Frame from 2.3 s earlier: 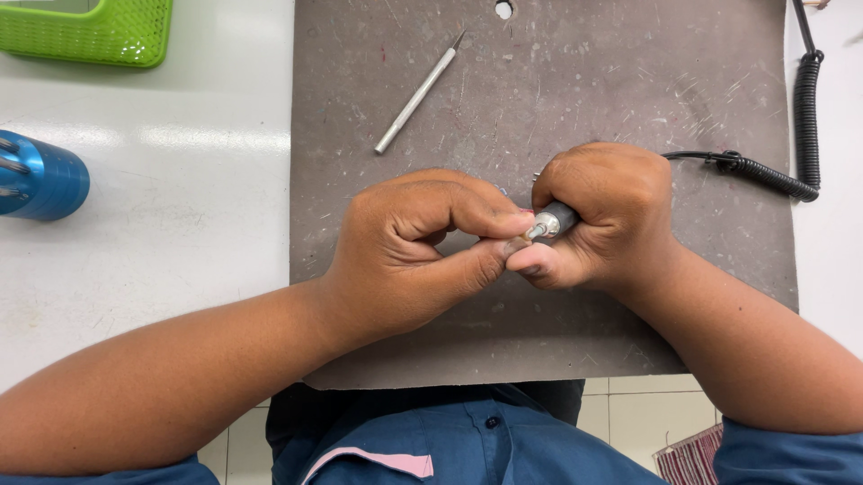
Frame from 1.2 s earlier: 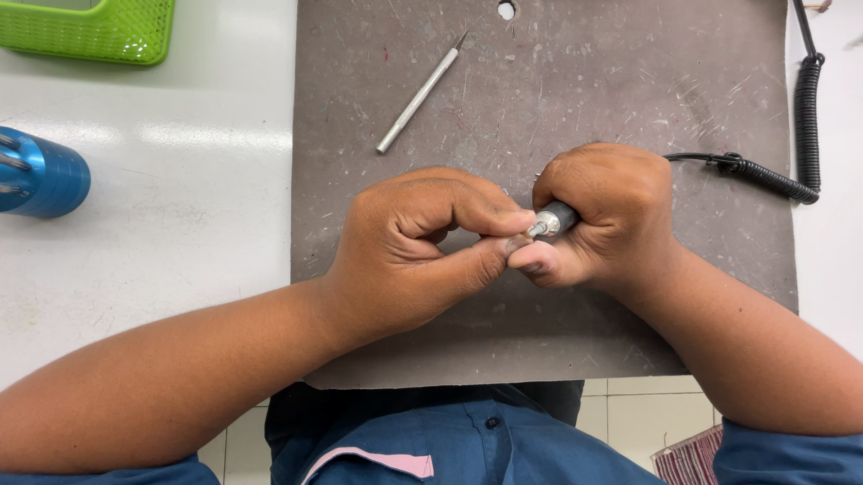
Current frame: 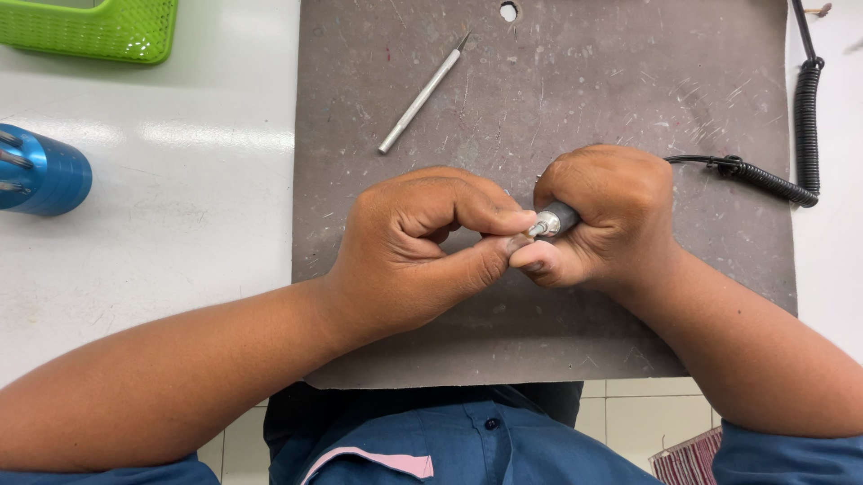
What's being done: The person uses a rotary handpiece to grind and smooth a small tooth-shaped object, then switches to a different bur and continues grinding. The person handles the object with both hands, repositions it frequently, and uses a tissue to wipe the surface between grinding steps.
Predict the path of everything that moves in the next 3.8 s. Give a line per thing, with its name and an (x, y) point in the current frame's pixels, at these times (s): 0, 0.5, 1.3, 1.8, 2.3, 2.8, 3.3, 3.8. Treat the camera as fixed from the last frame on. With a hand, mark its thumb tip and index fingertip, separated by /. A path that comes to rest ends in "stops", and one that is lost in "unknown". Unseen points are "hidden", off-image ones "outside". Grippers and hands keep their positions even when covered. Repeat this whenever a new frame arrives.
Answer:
black rotary handpiece with coiled cord: (562, 217) (566, 220) (591, 237) (589, 235) (601, 243) (784, 199) (653, 207) (635, 258)
small tooth-shaped crown: (530, 234) (533, 235) (565, 255) (563, 252) (579, 252) (755, 212) (595, 209) (556, 234)
small grinding bur: (537, 230) (542, 232) (567, 248) (564, 246) (579, 254) (756, 217) (636, 231) (631, 277)
left hand: (514, 252)/(518, 234) (515, 249)/(521, 234) (550, 268)/(555, 254) (548, 267)/(553, 253) (561, 267)/(569, 249) (723, 237)/(735, 212) (586, 219)/(588, 206) (547, 254)/(544, 235)
right hand: (502, 262)/(561, 217) (507, 259)/(559, 218) (538, 281)/(584, 232) (533, 277)/(583, 232) (546, 276)/(595, 234) (696, 256)/(764, 203) (581, 236)/(614, 197) (567, 240)/(580, 204)

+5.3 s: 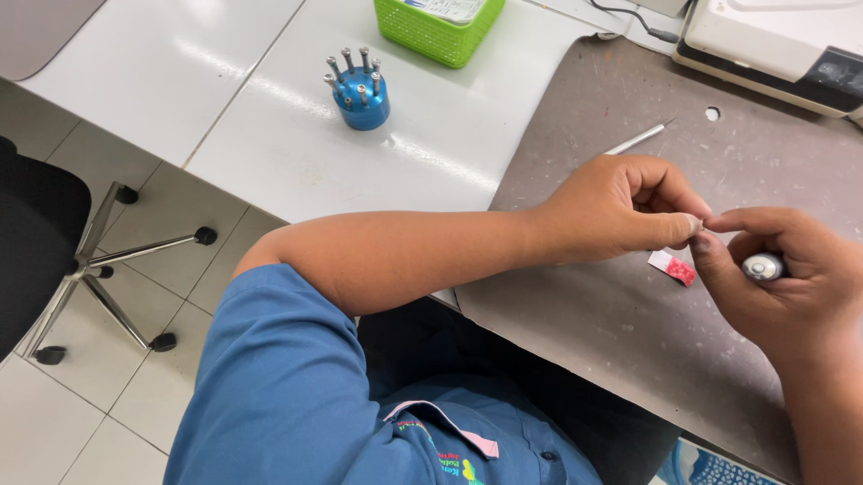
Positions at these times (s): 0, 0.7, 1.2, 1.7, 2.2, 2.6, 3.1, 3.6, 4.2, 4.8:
black rotary handpiece with coiled cord: (766, 267) (787, 265) (792, 260) (775, 252) (774, 252) (770, 247) (783, 272) (786, 274) (793, 277) (796, 262)
small tooth-shaped crown: (701, 224) (730, 227) (732, 226) (730, 232) (728, 231) (736, 229) (722, 226) (731, 226) (733, 227) (739, 227)
small grinding bur: (758, 269) (766, 276) (765, 270) (739, 248) (735, 247) (729, 239) (759, 290) (761, 295) (768, 300) (765, 271)
left hand: (693, 227)/(699, 221) (720, 237)/(718, 223) (717, 236)/(723, 222) (715, 238)/(721, 226) (713, 238)/(722, 226) (720, 229)/(730, 222) (711, 229)/(719, 223) (721, 232)/(728, 229) (721, 223)/(723, 234) (735, 232)/(730, 233)
right hand: (698, 241)/(720, 224) (719, 234)/(745, 229) (720, 242)/(756, 238) (711, 247)/(757, 249) (709, 243)/(759, 249) (703, 242)/(760, 250) (711, 238)/(744, 229) (720, 236)/(752, 231) (719, 236)/(755, 223) (722, 248)/(774, 244)

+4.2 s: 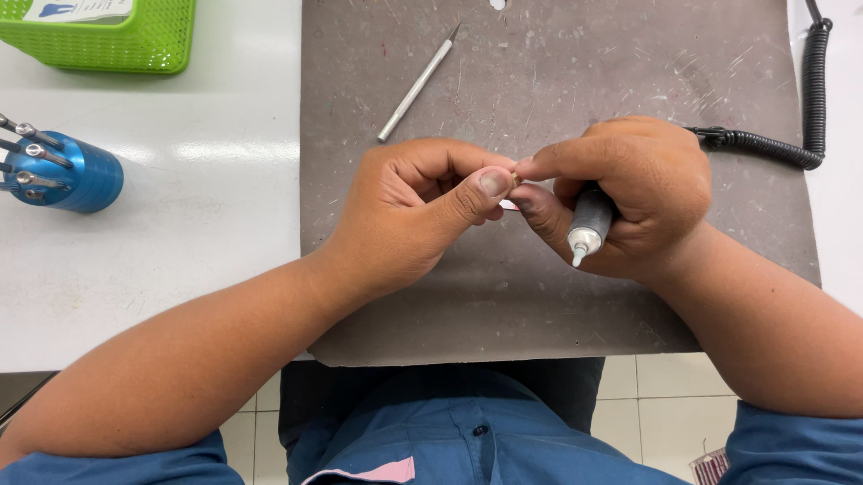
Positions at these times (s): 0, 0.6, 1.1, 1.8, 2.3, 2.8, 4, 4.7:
black rotary handpiece with coiled cord: (593, 218) (595, 192) (570, 191) (563, 190) (563, 185) (588, 74) (537, 189) (622, 56)
small tooth-shaped crown: (515, 176) (514, 187) (519, 214) (517, 210) (518, 210) (452, 126) hidden (444, 123)
small grinding bur: (578, 257) (569, 214) (534, 209) (525, 205) (528, 200) (549, 21) (454, 115) hidden
left hand: (497, 181)/(515, 182) (503, 201)/(512, 190) (518, 223)/(508, 217) (518, 223)/(502, 216) (517, 222)/(505, 213) (452, 150)/(452, 134) (736, 241)/(748, 239) outside
right hand: (506, 193)/(532, 166) (514, 207)/(571, 171) (501, 233)/(578, 180) (498, 229)/(573, 184) (497, 231)/(569, 178) (578, 106)/(578, 70) (520, 263)/(523, 240) (604, 122)/(651, 113)

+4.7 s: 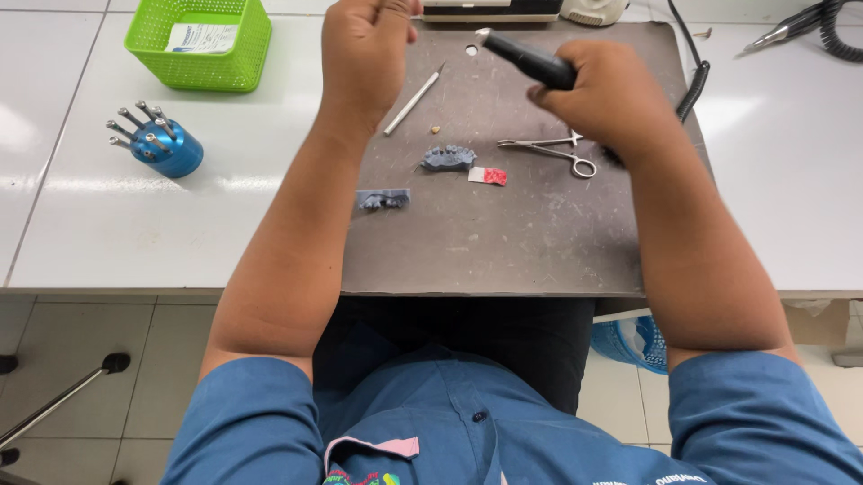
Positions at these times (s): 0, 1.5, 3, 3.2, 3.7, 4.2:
black rotary handpiece with coiled cord: (537, 65) hidden (410, 71) stops
blue-gray dental model: (448, 159) (448, 159) hidden hidden hidden (179, 15)
blue-gray dental model: (383, 201) (383, 201) (384, 183) (407, 181) (299, 113) (167, 29)
left hand: outside/(432, 6) (334, 115)/(341, 93) outside outside outside outside

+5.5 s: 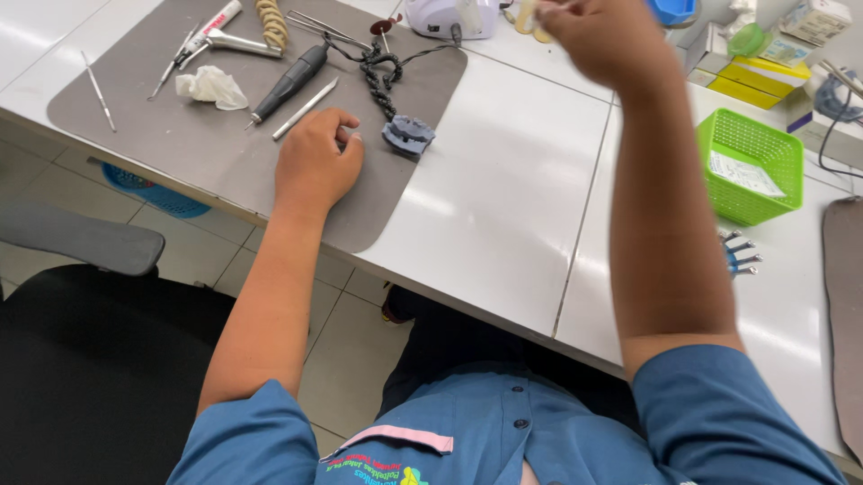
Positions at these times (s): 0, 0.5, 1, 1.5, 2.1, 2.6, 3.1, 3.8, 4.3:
small grinding bur: hidden (347, 153) (370, 150) stops
blue metal bur holder: (732, 255) (732, 255) (732, 255) (732, 255) (732, 255) (732, 255) (683, 258) (630, 205) (628, 159)
left hand: (372, 119)/(368, 103) (381, 126)/(377, 107) (369, 105)/(362, 88) (408, 197)/(412, 208) (435, 225)/(442, 231) unknown
right hand: outside/(535, 16) (655, 168)/(685, 160) (528, 256)/(538, 214) (613, 374)/(605, 337) (620, 372)/(620, 350) (746, 349)/(848, 298) (658, 286)/(697, 231) (620, 233)/(656, 184) (589, 177)/(651, 116)

